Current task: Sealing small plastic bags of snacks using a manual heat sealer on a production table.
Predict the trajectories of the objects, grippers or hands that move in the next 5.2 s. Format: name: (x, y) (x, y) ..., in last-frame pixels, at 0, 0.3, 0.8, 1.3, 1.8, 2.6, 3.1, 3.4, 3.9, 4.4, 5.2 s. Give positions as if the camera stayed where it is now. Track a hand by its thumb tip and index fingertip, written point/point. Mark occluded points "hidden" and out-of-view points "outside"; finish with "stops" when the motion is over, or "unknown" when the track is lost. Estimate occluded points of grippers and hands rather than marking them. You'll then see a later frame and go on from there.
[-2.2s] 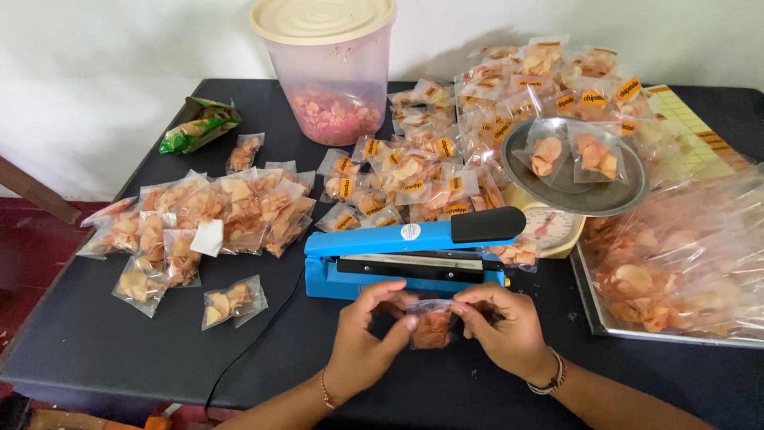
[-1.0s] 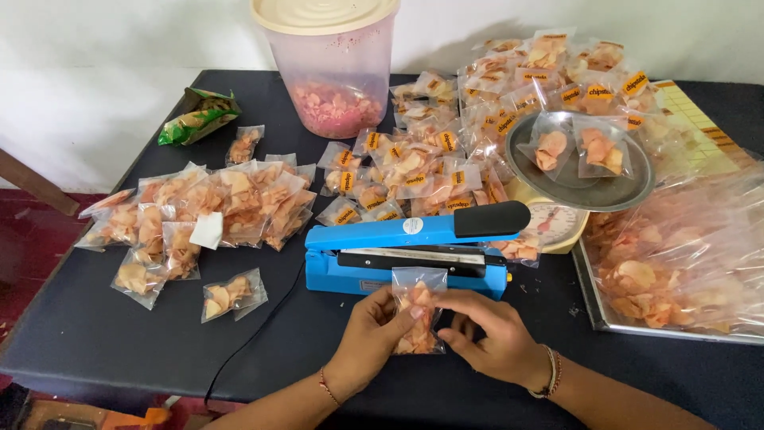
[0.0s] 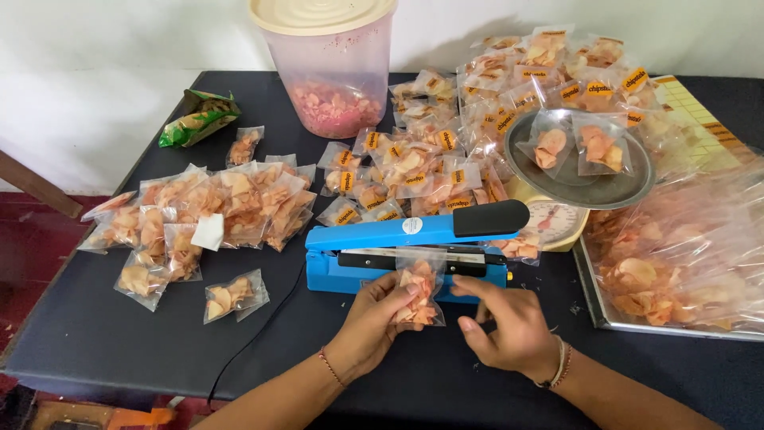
left hand: (418, 285)/(426, 284) (420, 282)/(427, 283) (420, 283)/(427, 283) (420, 281)/(427, 282) (419, 281)/(428, 282) (420, 281)/(431, 287) (421, 289)/(427, 289) (435, 320)/(422, 299) (424, 306)/(418, 294) (409, 296)/(418, 294) (426, 310)/(433, 306)
right hand: (462, 318)/(456, 280) (498, 296)/(503, 258) (500, 273)/(514, 222) (493, 270)/(504, 223) (494, 269)/(505, 231) (491, 269)/(494, 228) (476, 281)/(498, 229) (468, 289)/(500, 236) (463, 294)/(499, 239) (463, 293)/(500, 240) (474, 301)/(505, 244)

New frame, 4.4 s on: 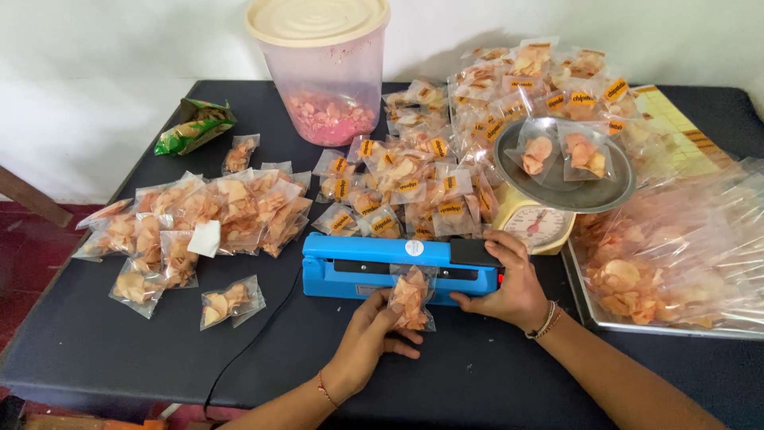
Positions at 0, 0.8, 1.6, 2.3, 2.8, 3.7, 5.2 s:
clear bag of orange chips: (411, 299) (418, 306) (421, 310) (423, 308) (422, 305) stops
left hand: (401, 300)/(410, 299) (417, 314)/(425, 310) (418, 313)/(429, 309) (417, 314)/(417, 298) (406, 312)/(407, 289) (414, 317)/(403, 280) (415, 318)/(397, 269)
right hand: (454, 297)/(489, 245) (465, 304)/(493, 249) (467, 307)/(498, 256) (496, 295)/(534, 232) (505, 277)/(501, 259) (483, 308)/(487, 247) (482, 309)/(485, 249)

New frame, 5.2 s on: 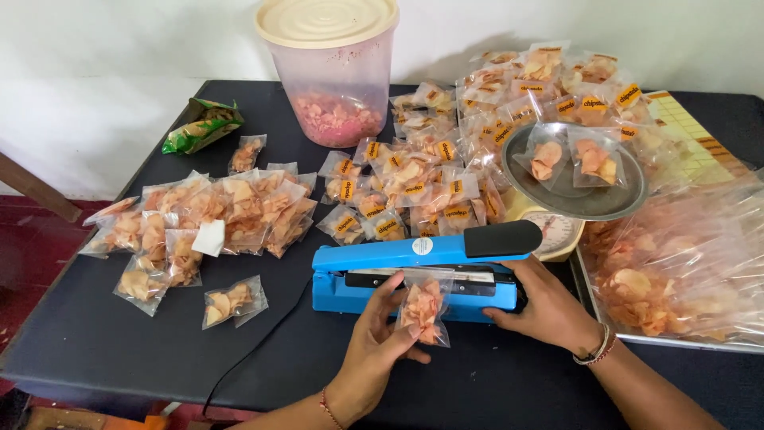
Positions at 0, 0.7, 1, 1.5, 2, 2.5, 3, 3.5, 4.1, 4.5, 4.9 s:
clear bag of orange chips: (425, 308) (426, 310) (425, 313) (424, 311) (424, 311) (425, 312) (437, 322) (459, 345) (451, 378) (448, 365) (468, 350)
left hand: (419, 324)/(402, 274) (420, 324)/(411, 283) (422, 332)/(412, 283) (427, 339)/(413, 281) (429, 343)/(415, 279) (433, 348)/(416, 280) (442, 370)/(441, 307) (447, 387)/(463, 352) (451, 353)/(448, 352) (445, 335)/(442, 342) (465, 330)/(477, 329)
right hand: (487, 315)/(491, 255) (488, 315)/(490, 256) (488, 316)/(490, 256) (487, 316)/(491, 251) (487, 316)/(490, 254) (488, 316)/(490, 252) (490, 317)/(494, 255) (484, 333)/(482, 331) (458, 351)/(467, 358) (460, 337)/(468, 349) (479, 332)/(479, 336)

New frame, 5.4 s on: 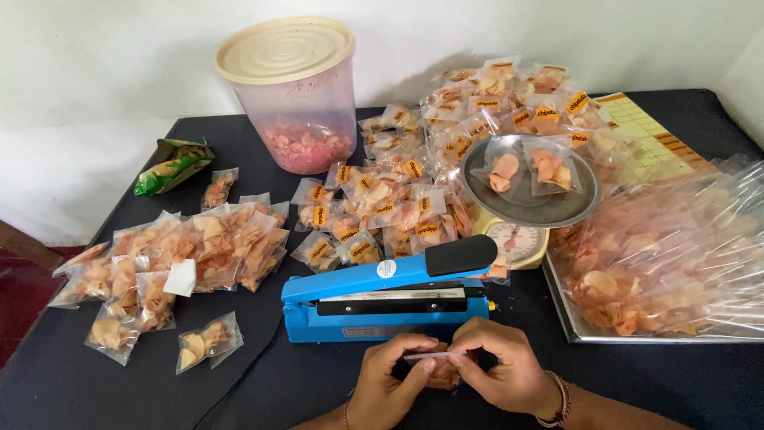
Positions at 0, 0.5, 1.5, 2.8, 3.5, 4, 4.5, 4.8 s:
clear bag of orange chips: (438, 369) (440, 367) (440, 367) (460, 376) (445, 379) (441, 384) (443, 381) (443, 377)
left hand: (432, 356)/(438, 342) (430, 356)/(438, 345) (424, 349)/(429, 349) (423, 354)/(430, 363) (413, 349)/(420, 352) (431, 355)/(431, 360) (422, 351)/(426, 360) (419, 347)/(424, 356)
right hand: (451, 354)/(451, 358) (456, 350)/(454, 353) (454, 349)/(454, 350) (465, 361)/(468, 367) (448, 355)/(453, 357) (442, 354)/(449, 360) (450, 350)/(454, 357) (459, 346)/(463, 355)

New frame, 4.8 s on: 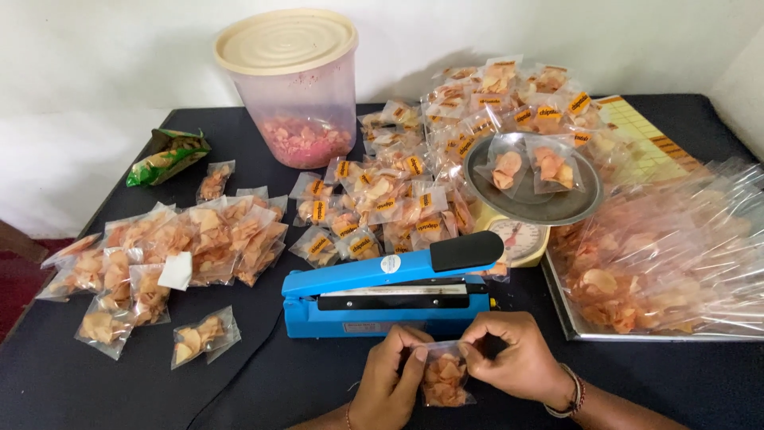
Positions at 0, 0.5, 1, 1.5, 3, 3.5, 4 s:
clear bag of orange chips: (444, 374) (449, 373) (604, 188) (507, 152) (511, 186) stops
clear bag with round pale chip: (610, 279) (610, 279) (610, 279) (610, 279) (610, 279) (616, 294) (425, 373)
left hand: (423, 344)/(428, 352) (418, 346)/(424, 356) (413, 349)/(429, 371) (409, 349)/(428, 375) (424, 355)/(434, 384) (435, 366)/(435, 370) (429, 361)/(432, 358)
right hand: (462, 343)/(466, 352) (471, 344)/(478, 358) (655, 125)/(654, 128) (524, 111)/(532, 120) (646, 273)/(655, 269) (685, 290)/(686, 295) (444, 353)/(446, 355)

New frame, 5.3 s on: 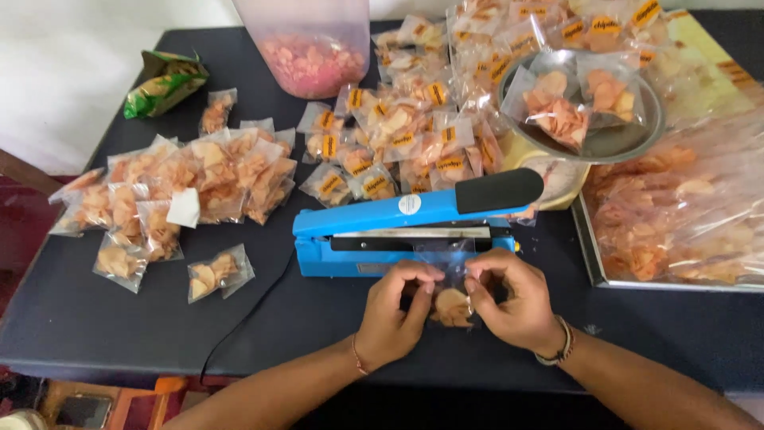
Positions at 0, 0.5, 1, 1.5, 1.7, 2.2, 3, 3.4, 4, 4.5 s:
clear bag with round pale chip: (450, 290) (449, 290) (449, 292) (452, 283) (447, 278) (448, 270) (459, 285) (462, 285) (457, 281) (448, 271)
left hand: (427, 281)/(434, 276) (430, 285)/(437, 271) (429, 281)/(437, 265) (429, 281)/(442, 272) (424, 277)/(427, 252) (431, 283)/(436, 275) (461, 329)/(455, 284) (462, 328)/(472, 287) (462, 325)/(458, 269) (456, 308)/(445, 254)
right hand: (469, 281)/(469, 268) (468, 279)/(467, 264) (472, 278)/(465, 272) (479, 281)/(470, 270) (473, 281)/(471, 260) (483, 275)/(477, 269) (489, 260)/(493, 257) (490, 255)/(491, 249) (484, 261)/(480, 238) (515, 259)/(505, 244)

